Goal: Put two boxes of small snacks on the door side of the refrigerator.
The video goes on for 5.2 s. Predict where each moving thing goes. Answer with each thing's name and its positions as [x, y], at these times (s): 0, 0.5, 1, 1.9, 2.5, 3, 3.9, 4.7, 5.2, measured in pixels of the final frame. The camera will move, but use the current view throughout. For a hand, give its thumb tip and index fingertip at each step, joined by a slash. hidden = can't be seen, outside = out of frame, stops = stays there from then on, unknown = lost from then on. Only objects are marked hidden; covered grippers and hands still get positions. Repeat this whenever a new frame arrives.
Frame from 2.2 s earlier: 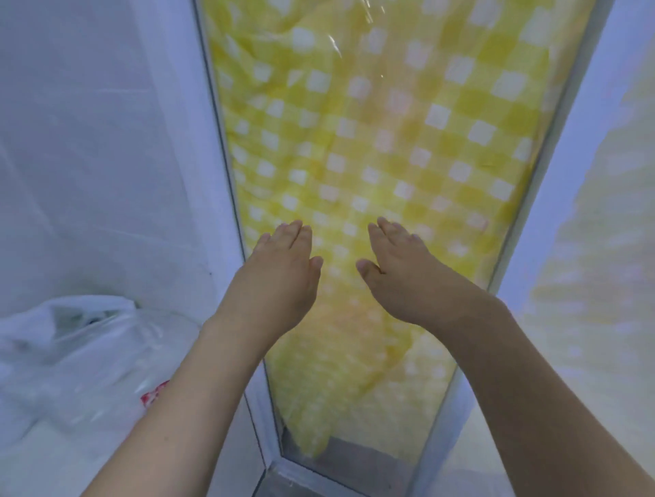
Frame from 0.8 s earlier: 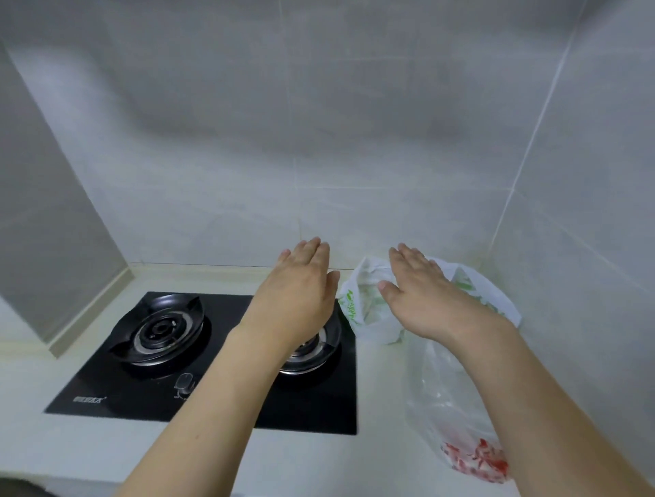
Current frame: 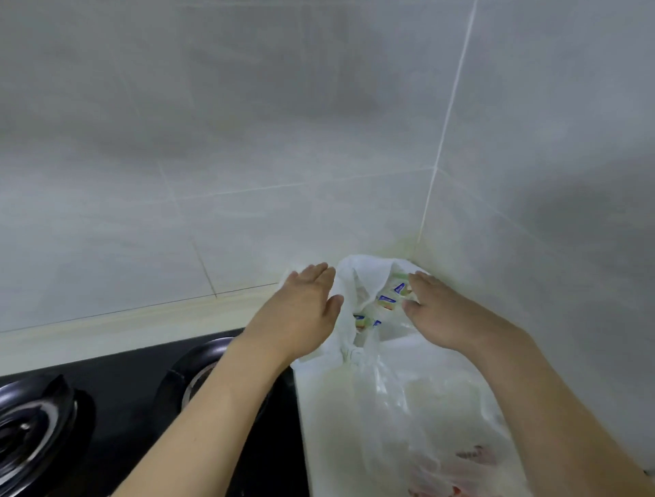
small blue and gold snack box: [377, 325] [377, 325] [377, 325] [377, 325] [377, 325] [377, 325] [384, 334] [318, 269] [241, 302]
small blue and gold snack box: [386, 302] [386, 302] [386, 302] [386, 302] [386, 305] [380, 311] [417, 308] [376, 267] [303, 291]
left hand: [339, 289]/[335, 259] [369, 289]/[373, 282] [363, 310]/[372, 288] [367, 308]/[376, 300] [359, 326]/[360, 317] [360, 323]/[361, 319] [380, 330]/[380, 325] [319, 282]/[308, 281] [246, 315]/[237, 315]
right hand: [406, 295]/[407, 269] [409, 291]/[404, 292] [391, 298]/[392, 289] [396, 319]/[394, 307] [394, 312]/[393, 301] [382, 320]/[375, 306] [410, 314]/[419, 307] [368, 274]/[376, 258] [295, 297]/[290, 270]

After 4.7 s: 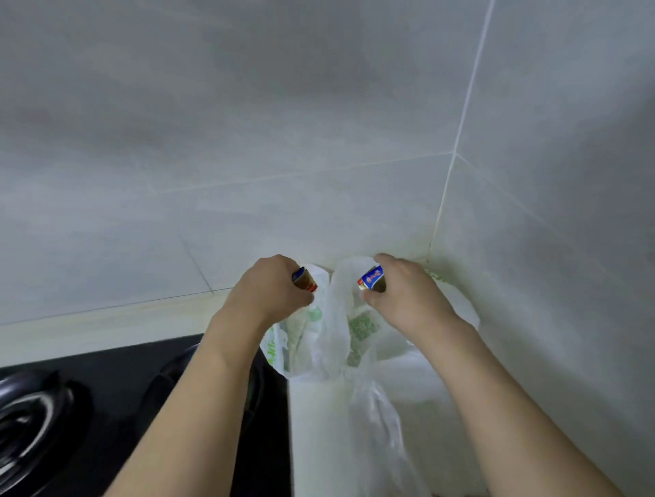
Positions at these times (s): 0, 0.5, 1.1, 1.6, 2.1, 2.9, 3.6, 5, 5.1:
small blue and gold snack box: [304, 279] [206, 320] outside outside hidden hidden hidden hidden hidden
small blue and gold snack box: [372, 278] [269, 313] [33, 386] outside hidden hidden hidden hidden hidden
left hand: [305, 293]/[291, 293] [212, 334]/[204, 332] outside outside unknown
right hand: [362, 286]/[374, 266] [268, 315]/[267, 282] [46, 388]/[49, 346] outside unknown

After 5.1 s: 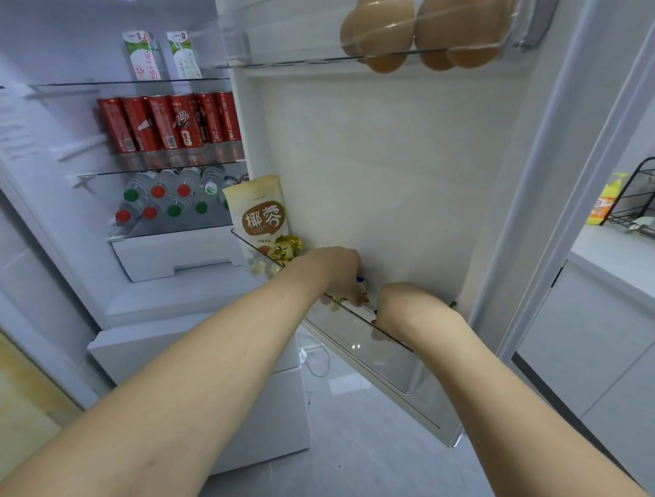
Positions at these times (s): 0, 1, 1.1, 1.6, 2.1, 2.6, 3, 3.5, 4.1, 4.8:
small blue and gold snack box: [361, 288] [343, 295] [343, 295] [343, 295] [343, 295] hidden hidden hidden hidden hidden
white refrigerator door: [384, 184] [384, 184] [384, 184] [384, 184] [384, 184] [401, 183] [342, 197] [251, 201] [145, 132] [99, 81]
left hand: [362, 301]/[348, 291] [306, 281]/[300, 257] [288, 286]/[281, 262] [287, 312]/[263, 262] [463, 332]/[398, 260] [572, 323]/[532, 250] [510, 329]/[467, 251] [326, 361]/[169, 289] outside outside
right hand: [387, 324]/[388, 319] [359, 280]/[370, 278] [351, 280]/[364, 281] [375, 299]/[373, 232] [648, 228]/outside [631, 191]/[610, 152] [542, 223]/[532, 199] [319, 242]/[292, 174] [90, 242]/[58, 157] [23, 181]/[3, 114]

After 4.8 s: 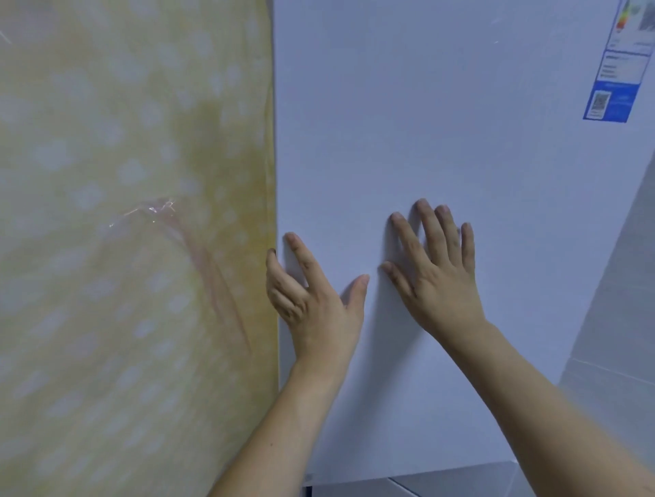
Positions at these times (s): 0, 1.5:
white refrigerator door: [440, 184] [471, 178]
left hand: [367, 275]/[290, 240] [367, 227]/[336, 208]
right hand: [390, 260]/[404, 214] [391, 245]/[402, 199]

